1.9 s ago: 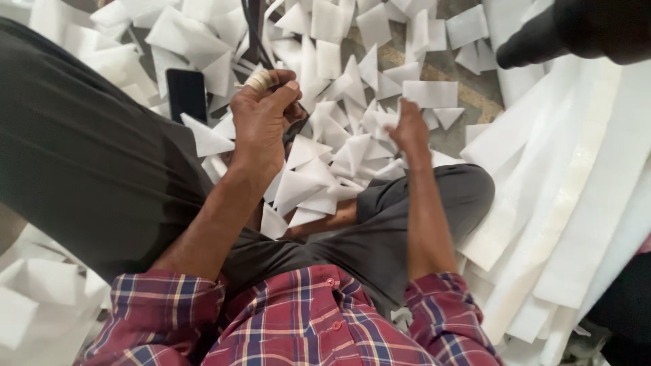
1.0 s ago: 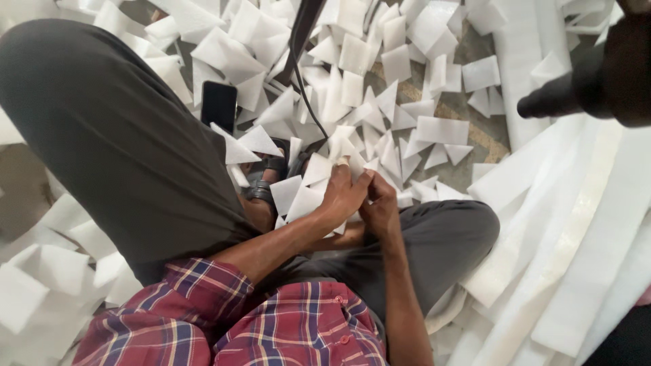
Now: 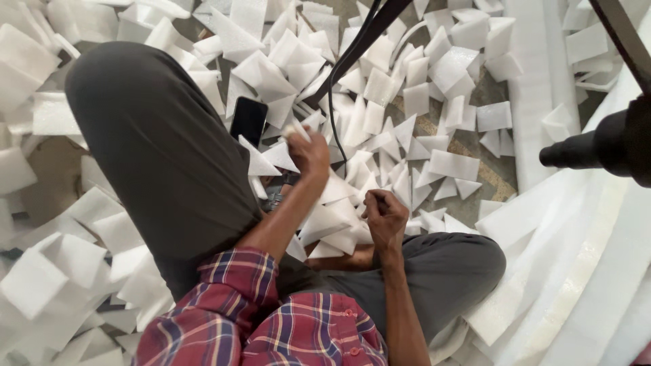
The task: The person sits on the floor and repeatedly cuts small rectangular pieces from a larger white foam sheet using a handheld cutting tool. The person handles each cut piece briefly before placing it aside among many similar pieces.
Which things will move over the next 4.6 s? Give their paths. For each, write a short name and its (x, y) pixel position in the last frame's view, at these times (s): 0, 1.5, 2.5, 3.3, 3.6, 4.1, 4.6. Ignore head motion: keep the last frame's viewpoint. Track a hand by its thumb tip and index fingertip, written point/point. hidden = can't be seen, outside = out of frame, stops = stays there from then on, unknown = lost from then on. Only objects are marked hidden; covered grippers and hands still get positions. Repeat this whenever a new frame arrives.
folded white foam piece: hidden outside (440, 225) (457, 264) (463, 288) (460, 289) (450, 282)
white foam triangle: (299, 130) (228, 40) (388, 194) (402, 231) (411, 237) (429, 235) (426, 248)
left hand: (309, 130)/(305, 133) outside (398, 209)/(398, 191) (406, 224)/(418, 213) (418, 230)/(428, 215) (433, 241)/(438, 227) (427, 238)/(436, 224)
right hand: (368, 195)/(367, 193) (350, 209)/(355, 192) (448, 232)/(453, 225) (456, 272)/(463, 259) (461, 295)/(489, 284) (460, 298)/(490, 284) (447, 290)/(478, 272)

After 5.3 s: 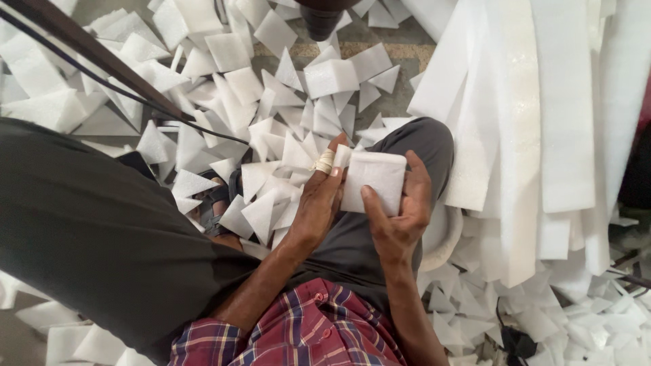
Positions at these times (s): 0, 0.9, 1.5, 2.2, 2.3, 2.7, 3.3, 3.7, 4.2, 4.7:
folded white foam piece: (373, 183) (365, 178) (356, 175) (369, 138) (372, 114) (385, 46) (359, 152) (364, 160) (382, 165) (396, 167)
white foam triangle: (342, 161) (337, 170) (325, 176) (333, 137) (334, 110) (333, 49) (336, 145) (341, 154) (350, 158) (359, 161)
left hand: (337, 169)/(344, 139) (334, 175)/(334, 137) (275, 168)/(318, 136) (253, 135)/(319, 90) (248, 107)/(318, 63) (251, 11)/outside (318, 147)/(318, 112) (317, 151)/(330, 115) (285, 149)/(351, 114) (281, 139)/(354, 104)
right hand: (368, 188)/(410, 155) (357, 186)/(399, 151) (351, 180)/(383, 139) (364, 142)/(400, 96) (368, 121)/(406, 71) (352, 48)/outside (348, 159)/(374, 121) (354, 164)/(383, 127) (388, 172)/(414, 129) (398, 185)/(445, 133)

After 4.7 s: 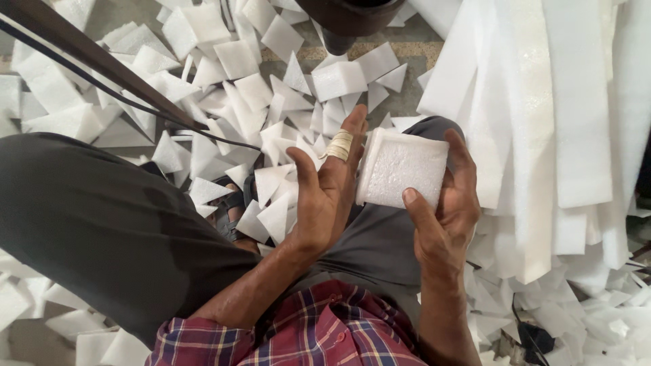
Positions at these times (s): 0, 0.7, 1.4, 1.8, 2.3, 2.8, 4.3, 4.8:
folded white foam piece: (405, 170) (393, 163) (396, 169) (390, 167) (383, 167) (375, 141) (356, 143) (358, 77)
white foam triangle: (367, 166) (359, 143) (363, 150) (358, 151) (352, 150) (342, 140) (328, 143) (326, 62)
left hand: (289, 150)/(359, 110) (362, 162)/(360, 122) (364, 171)/(361, 126) (358, 168)/(351, 126) (349, 165)/(345, 131) (287, 145)/(328, 102) (315, 136)/(323, 112) (314, 106)/(324, 71)
right hand: (408, 188)/(452, 133) (404, 204)/(417, 186) (399, 177)/(427, 136) (384, 165)/(402, 133) (377, 163)/(387, 132) (374, 142)/(381, 101) (360, 142)/(361, 103) (366, 100)/(360, 88)

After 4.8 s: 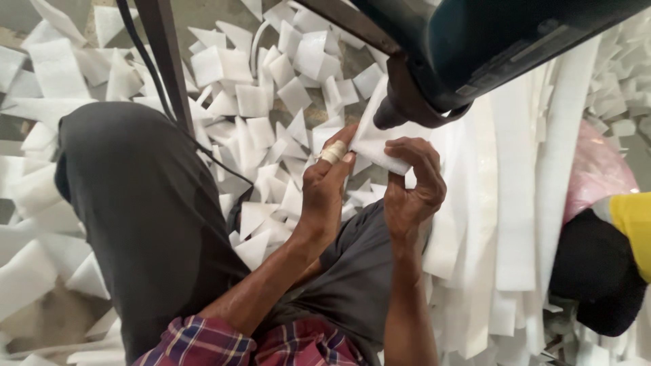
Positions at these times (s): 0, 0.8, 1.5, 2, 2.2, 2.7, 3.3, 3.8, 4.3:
folded white foam piece: (389, 137) (383, 241) (373, 245) (383, 213) (389, 183) (383, 216) (362, 267) hidden hidden
white foam triangle: (366, 120) (356, 247) (346, 237) (352, 205) (353, 175) (352, 206) (335, 261) hidden hidden
left hand: (348, 151)/(360, 126) (358, 249)/(352, 247) (349, 225)/(346, 210) (353, 191)/(351, 175) (355, 159)/(349, 139) (356, 192)/(356, 173) (333, 230)/(319, 224) (277, 207)/(281, 205) (249, 185)/(253, 182)
right hand: (389, 156)/(391, 147) (388, 268)/(396, 258) (409, 247)/(425, 216) (389, 200)/(397, 169) (395, 166)/(409, 131) (392, 195)/(406, 168) (378, 250)/(376, 224) (505, 89)/(497, 78) (354, 152)/(348, 119)

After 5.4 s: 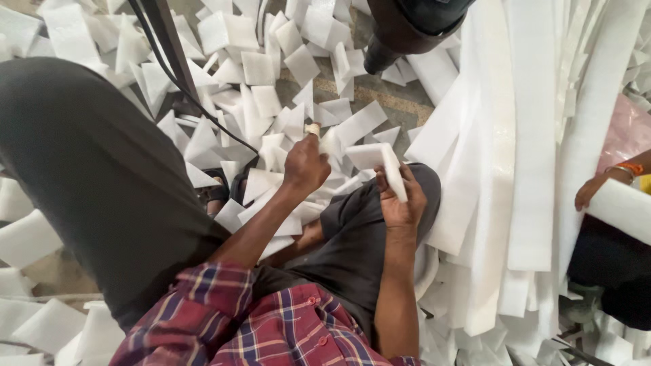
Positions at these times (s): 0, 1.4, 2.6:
folded white foam piece: (379, 166) (414, 174) (427, 157)
left hand: (321, 151)/(320, 135) (356, 166)/(360, 165) (371, 187)/(371, 140)
right hand: (405, 174)/(394, 159) (404, 195)/(425, 173) (413, 178)/(436, 156)

